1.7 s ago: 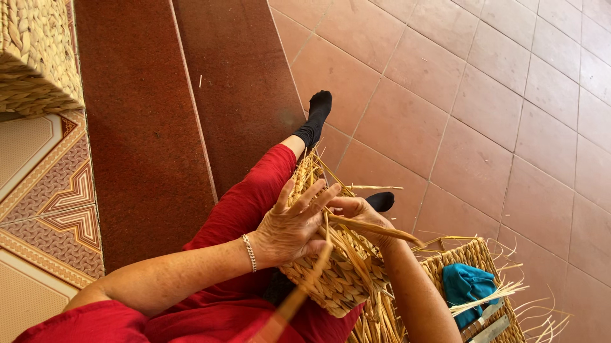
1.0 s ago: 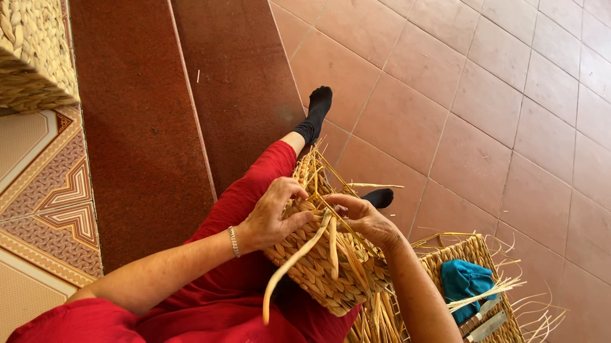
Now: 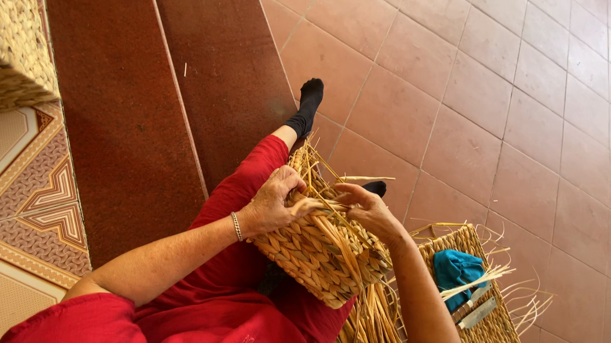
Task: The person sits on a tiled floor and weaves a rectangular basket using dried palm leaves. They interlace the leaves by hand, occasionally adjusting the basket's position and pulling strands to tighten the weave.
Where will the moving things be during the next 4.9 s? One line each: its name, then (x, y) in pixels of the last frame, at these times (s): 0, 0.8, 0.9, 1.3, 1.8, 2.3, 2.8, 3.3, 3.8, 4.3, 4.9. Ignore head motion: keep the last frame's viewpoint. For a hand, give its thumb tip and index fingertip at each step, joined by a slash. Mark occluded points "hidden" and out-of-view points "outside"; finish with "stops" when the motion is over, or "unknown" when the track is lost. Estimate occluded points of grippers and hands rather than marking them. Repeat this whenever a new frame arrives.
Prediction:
long dried palm leaf weaving strands: (315, 205) (325, 218) (325, 217) (332, 222) (336, 230) (336, 233) (337, 239) (331, 234) (329, 239) (343, 248) (289, 183)
left hand: (313, 208)/(303, 193) (315, 210)/(304, 202) (315, 210)/(303, 201) (322, 215)/(303, 191) (323, 214)/(327, 213) (322, 220)/(333, 224) (333, 222)/(334, 222) (341, 221)/(338, 218) (338, 225)/(342, 218) (340, 222)/(351, 204) (313, 202)/(315, 204)
right hand: (346, 210)/(337, 185) (360, 201)/(357, 192) (350, 207)/(339, 196) (348, 245)/(346, 218) (354, 237)/(356, 226) (341, 240)/(347, 232) (344, 251)/(353, 231) (335, 241)/(337, 224) (340, 246)/(339, 233) (359, 267)/(369, 264) (321, 258)/(338, 248)

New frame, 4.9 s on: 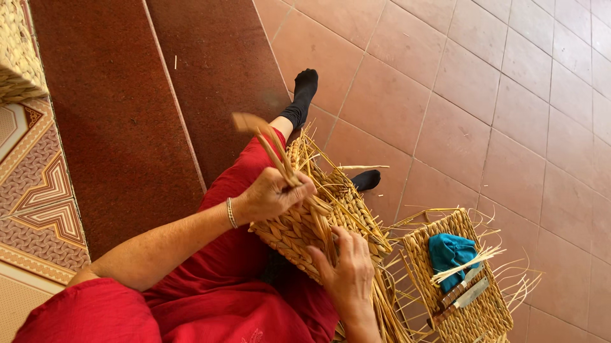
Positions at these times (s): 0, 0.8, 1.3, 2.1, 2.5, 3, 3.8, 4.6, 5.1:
long dried palm leaf weaving strands: (286, 171) (279, 169) (294, 177) (287, 173) (291, 176) (273, 193) (256, 211) (240, 234) (266, 189)
left hand: (311, 190)/(313, 192) (303, 193)/(306, 197) (347, 184)/(350, 185) (350, 169)/(349, 161) (329, 128)/(325, 124) (318, 195)/(338, 187) (340, 220)/(361, 198) (286, 247)/(287, 231) (235, 160)/(231, 153)
right hand: (321, 244)/(337, 234) (340, 208)/(358, 223) (340, 207)/(359, 221) (334, 205)/(335, 194) (332, 198)/(337, 184) (338, 201)/(346, 194) (340, 212)/(333, 209) (337, 196)/(332, 197) (341, 192)/(340, 190)

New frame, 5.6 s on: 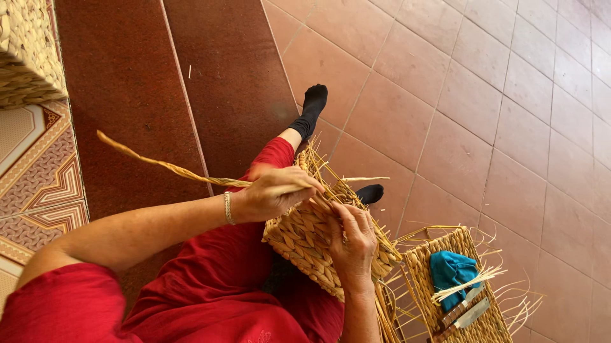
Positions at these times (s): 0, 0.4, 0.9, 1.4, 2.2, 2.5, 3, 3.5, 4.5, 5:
long dried palm leaf weaving strands: (267, 189) (311, 194) (295, 182) (285, 190) (271, 174) (269, 175) (287, 190) (297, 209) (279, 174) (286, 190)
left hand: (317, 204)/(325, 193) (331, 204)/(334, 199) (316, 199)/(319, 180) (314, 186)/(306, 182) (221, 144)/(215, 148) (242, 131)/(249, 118) (313, 225)/(326, 209) (326, 193)/(330, 200) (209, 95)/(213, 94) (308, 179)/(305, 175)
right hand: (331, 216)/(338, 204) (345, 208)/(346, 204) (332, 205)/(333, 200) (337, 194)/(348, 194) (316, 211)/(321, 198) (323, 219)/(328, 214) (319, 223)/(327, 220) (314, 217)/(326, 214) (384, 241)/(393, 238) (358, 223)/(368, 209)

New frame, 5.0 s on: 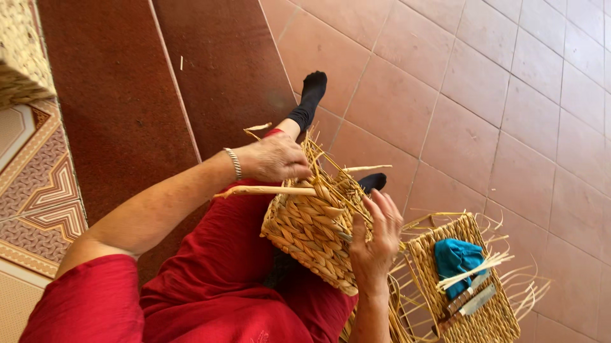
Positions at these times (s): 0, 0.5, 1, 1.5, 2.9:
long dried palm leaf weaving strands: (284, 183) (283, 175) (263, 190) (250, 176) (234, 179)
left hand: (307, 171)/(304, 167) (312, 173)/(309, 168) (293, 200)/(300, 168) (291, 177)/(288, 183) (320, 251)/(334, 237)
right hand: (359, 215)/(369, 200) (327, 194)/(333, 192) (405, 223)/(406, 213) (381, 246)/(395, 236) (343, 256)/(340, 242)

